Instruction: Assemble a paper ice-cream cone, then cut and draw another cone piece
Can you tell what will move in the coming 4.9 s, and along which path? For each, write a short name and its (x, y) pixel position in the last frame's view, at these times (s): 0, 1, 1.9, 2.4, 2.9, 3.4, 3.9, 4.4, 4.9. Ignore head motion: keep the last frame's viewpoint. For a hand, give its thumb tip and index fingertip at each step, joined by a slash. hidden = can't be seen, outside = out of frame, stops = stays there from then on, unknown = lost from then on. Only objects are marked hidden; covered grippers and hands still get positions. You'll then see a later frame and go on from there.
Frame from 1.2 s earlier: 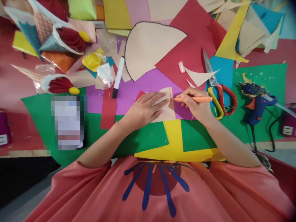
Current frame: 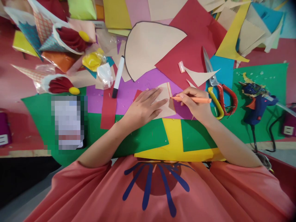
orange marker pen: (191, 99) (194, 100) (193, 104) (192, 105) (194, 105) (195, 97) stops
beige paper cone piece with orange lines: (161, 102) (161, 102) (161, 102) (161, 102) (162, 102) (165, 110) stops
left hand: (160, 110)/(168, 100) (161, 110)/(168, 100) (161, 110)/(168, 100) (161, 110)/(168, 100) (161, 110)/(167, 100) (164, 117)/(171, 110) (163, 117)/(171, 110) (164, 117)/(171, 110) (164, 116)/(171, 107)
right hand: (178, 94)/(178, 101) (181, 96)/(180, 103) (180, 101)/(179, 109) (181, 105)/(180, 112) (182, 104)/(183, 111) (183, 89)/(178, 93) stops

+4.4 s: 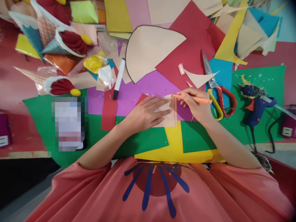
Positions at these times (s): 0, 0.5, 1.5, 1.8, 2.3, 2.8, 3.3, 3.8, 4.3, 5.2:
beige paper cone piece with orange lines: (165, 111) (165, 110) (165, 109) (164, 107) (164, 106) (164, 103) stops
left hand: (164, 118)/(171, 111) (163, 118)/(171, 108) (162, 117)/(169, 108) (161, 114)/(170, 106) (162, 114)/(169, 107) (162, 114)/(169, 104) stops
right hand: (181, 93)/(176, 97) (182, 93)/(177, 97) (181, 95)/(176, 101) (182, 93)/(178, 98) (179, 94)/(176, 100) (181, 94)/(178, 100) (179, 95)/(176, 100) (180, 96)/(177, 102) (181, 98)/(179, 105) (177, 99)/(175, 104)

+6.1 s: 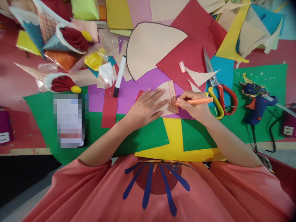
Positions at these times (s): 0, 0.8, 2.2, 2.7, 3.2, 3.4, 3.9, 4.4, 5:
orange marker pen: (193, 102) (193, 104) (197, 97) (197, 97) (201, 97) (199, 97) (194, 97) (195, 98) (197, 98)
beige paper cone piece with orange lines: (165, 101) (164, 101) (169, 113) (169, 113) (169, 111) (169, 108) (168, 106) stops
small red paper scrap: (140, 95) (140, 95) (144, 100) (144, 99) (144, 99) (143, 99) (141, 98) stops
left hand: (164, 112)/(170, 101) (163, 112)/(169, 101) (167, 119)/(175, 113) (167, 120)/(175, 114) (166, 118)/(173, 110) (165, 115)/(171, 105) (164, 113)/(170, 104) stops
right hand: (175, 99)/(180, 106) (176, 104)/(182, 110) (180, 91)/(178, 97) (181, 90)/(180, 98) (184, 90)/(182, 96) (182, 90)/(182, 93) (179, 92)/(178, 93) (180, 92)/(180, 99) (182, 91)/(182, 98)

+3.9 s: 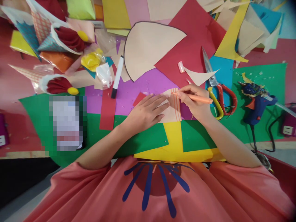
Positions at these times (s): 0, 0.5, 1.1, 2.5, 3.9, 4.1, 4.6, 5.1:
beige paper cone piece with orange lines: (167, 107) (167, 107) (167, 106) (166, 102) stops
left hand: (163, 114)/(169, 104) (164, 114)/(169, 104) (163, 113)/(170, 102) (163, 112)/(169, 99) stops
right hand: (177, 93)/(177, 94) (179, 93)/(179, 99) (181, 92)/(181, 98) (181, 93)/(183, 102) (177, 99)/(182, 108) (178, 101)/(182, 109) (178, 104)/(182, 112) (183, 97)/(184, 106)

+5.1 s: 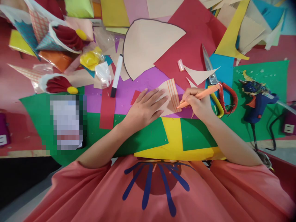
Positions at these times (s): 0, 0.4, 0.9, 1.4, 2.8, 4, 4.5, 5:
orange marker pen: (199, 97) (197, 97) (195, 96) (196, 96) (191, 97) (191, 98) (191, 99) (197, 98)
beige paper cone piece with orange lines: (166, 100) (170, 110) (170, 111) (170, 111) (168, 105) (167, 101) stops
left hand: (163, 110)/(169, 97) (165, 119)/(172, 109) (165, 120)/(173, 109) (165, 120)/(174, 109) (164, 114)/(170, 104) (162, 111)/(169, 98) (163, 111)/(167, 99) (163, 111)/(167, 98)
right hand: (183, 96)/(184, 105) (181, 90)/(178, 94) (179, 90)/(177, 96) (179, 90)/(177, 96) (175, 93)/(176, 96) (174, 96)/(175, 98) (174, 97)/(176, 102) (179, 92)/(185, 102)

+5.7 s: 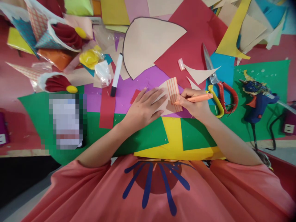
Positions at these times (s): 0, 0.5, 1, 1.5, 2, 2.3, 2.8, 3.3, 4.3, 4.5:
orange marker pen: (193, 100) (193, 101) (192, 102) (203, 96) (197, 96) (193, 95) stops
beige paper cone piece with orange lines: (167, 99) (167, 99) (167, 99) (167, 99) (171, 108) (170, 108) (170, 108) (171, 108) (170, 105) (170, 104)
left hand: (163, 111)/(167, 97) (163, 111)/(167, 97) (163, 111)/(167, 97) (163, 111)/(167, 97) (164, 117)/(172, 106) (164, 117)/(172, 106) (164, 117)/(172, 106) (164, 117)/(173, 106) (164, 114)/(170, 101) (164, 113)/(169, 100)
right hand: (175, 97)/(183, 105) (176, 101)/(182, 108) (175, 104)/(183, 111) (187, 89)/(184, 100) (182, 89)/(179, 91) (178, 90)/(176, 92) (178, 90)/(177, 93) (179, 90)/(177, 93) (179, 91)/(177, 93) (177, 93)/(176, 92)

